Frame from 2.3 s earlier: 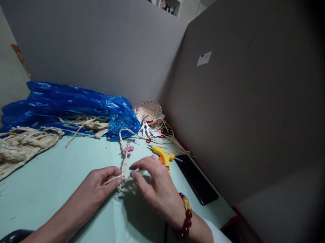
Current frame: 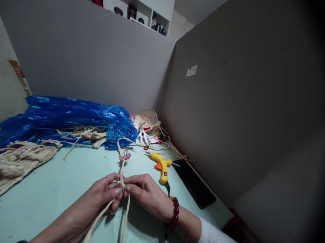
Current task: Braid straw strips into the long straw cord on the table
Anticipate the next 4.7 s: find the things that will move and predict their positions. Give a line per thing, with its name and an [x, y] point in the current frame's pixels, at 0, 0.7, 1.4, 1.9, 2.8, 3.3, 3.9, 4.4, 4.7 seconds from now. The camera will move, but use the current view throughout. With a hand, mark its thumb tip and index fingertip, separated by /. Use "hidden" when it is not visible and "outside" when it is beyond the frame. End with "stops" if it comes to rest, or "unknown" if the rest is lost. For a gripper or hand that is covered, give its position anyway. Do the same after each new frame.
braided straw cord: [122, 175] [123, 178] [123, 176] [122, 176] [122, 178] [122, 179] [123, 179] [121, 181] [121, 183]
left hand: [128, 187]/[124, 187] [128, 188]/[123, 192] [126, 185]/[119, 196] [125, 182]/[121, 188] [123, 183]/[119, 194] [121, 184]/[121, 180] [122, 186]/[118, 196] [119, 217]/[126, 211] [118, 179]/[116, 180]
right hand: [123, 187]/[116, 198] [126, 193]/[126, 178] [119, 219]/[115, 226] [119, 190]/[124, 181] [118, 193]/[119, 192] [122, 188]/[119, 192] [125, 190]/[122, 196] [121, 191]/[117, 194] [124, 186]/[118, 191]

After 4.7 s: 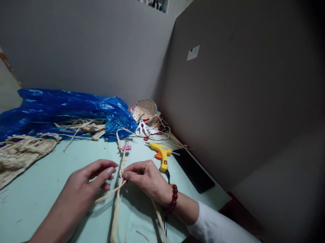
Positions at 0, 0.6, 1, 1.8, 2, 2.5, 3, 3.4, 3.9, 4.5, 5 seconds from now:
braided straw cord: [121, 172] [120, 172] [120, 170] [121, 171] [122, 170] [122, 172] [118, 167] [111, 160] [113, 155] [112, 142] [121, 142]
left hand: [117, 168]/[116, 169] [121, 179]/[125, 174] [122, 177]/[125, 172] [123, 181]/[121, 187] [124, 177]/[125, 185] [122, 181]/[119, 193] [115, 180]/[108, 191] [106, 170]/[102, 180] [112, 161]/[110, 168] [113, 145]/[112, 150] [121, 150]/[121, 153]
right hand: [124, 174]/[119, 179] [124, 181]/[117, 184] [125, 178]/[119, 178] [123, 193]/[122, 202] [123, 199]/[125, 202] [132, 152]/[131, 161] [126, 146]/[126, 148] [125, 142]/[130, 143] [124, 141]/[134, 138] stops

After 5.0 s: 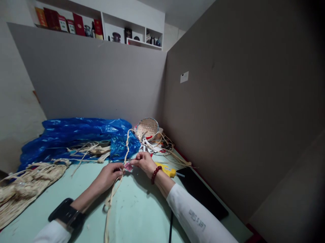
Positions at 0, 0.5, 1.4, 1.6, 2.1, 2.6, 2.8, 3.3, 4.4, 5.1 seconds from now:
braided straw cord: [124, 164] [124, 168] [121, 175] [119, 175] [121, 178] stops
left hand: [125, 173]/[124, 176] [124, 177]/[121, 181] [127, 182]/[123, 183] [127, 183]/[124, 182] [126, 182]/[124, 186] [124, 185]/[122, 192] [123, 188]/[121, 198] [130, 190]/[122, 201] unknown
right hand: [126, 162]/[139, 160] [128, 165]/[133, 163] [120, 180]/[119, 182] [117, 185]/[121, 183] [130, 182]/[125, 186] [127, 182]/[124, 189] [128, 183]/[125, 191] [123, 183]/[123, 188] [126, 182]/[125, 190] [133, 183]/[132, 187]

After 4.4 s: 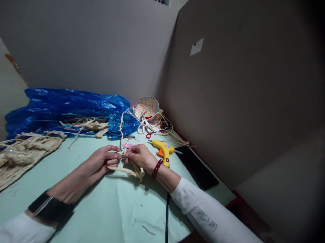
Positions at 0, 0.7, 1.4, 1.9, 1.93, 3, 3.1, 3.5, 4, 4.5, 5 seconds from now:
right hand: [126, 156]/[125, 162] [133, 156]/[131, 160] [122, 169]/[127, 172] [126, 159]/[124, 160] [125, 159]/[124, 159] [128, 157]/[126, 163] [127, 156]/[128, 163] [128, 155]/[126, 160] [124, 156]/[124, 159] [126, 158]/[122, 162] [129, 158]/[128, 161]

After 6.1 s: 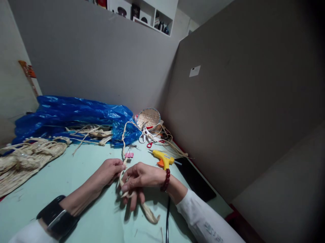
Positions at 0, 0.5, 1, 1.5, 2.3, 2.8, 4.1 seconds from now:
left hand: [130, 167]/[122, 172] [132, 168]/[128, 173] [128, 168]/[126, 177] [129, 183]/[133, 188] [135, 166]/[129, 173] [131, 166]/[129, 175] [133, 168]/[127, 175]
right hand: [119, 194]/[125, 192] [127, 167]/[128, 173] [131, 168]/[130, 175] [128, 169]/[126, 173] [128, 168]/[126, 176] [134, 169]/[131, 176] [126, 170]/[127, 175]

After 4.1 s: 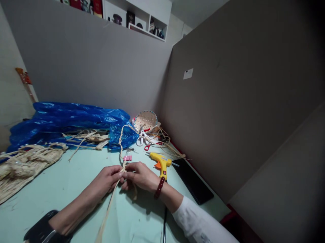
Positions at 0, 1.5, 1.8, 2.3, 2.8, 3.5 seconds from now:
left hand: [130, 171]/[124, 179] [125, 173]/[121, 183] [129, 172]/[126, 176] [126, 173]/[119, 179] [127, 173]/[119, 181] [126, 176]/[121, 185]
right hand: [123, 174]/[124, 178] [127, 172]/[123, 178] [126, 173]/[123, 182] [132, 178]/[132, 183] [113, 199]/[125, 204] [127, 173]/[127, 180]

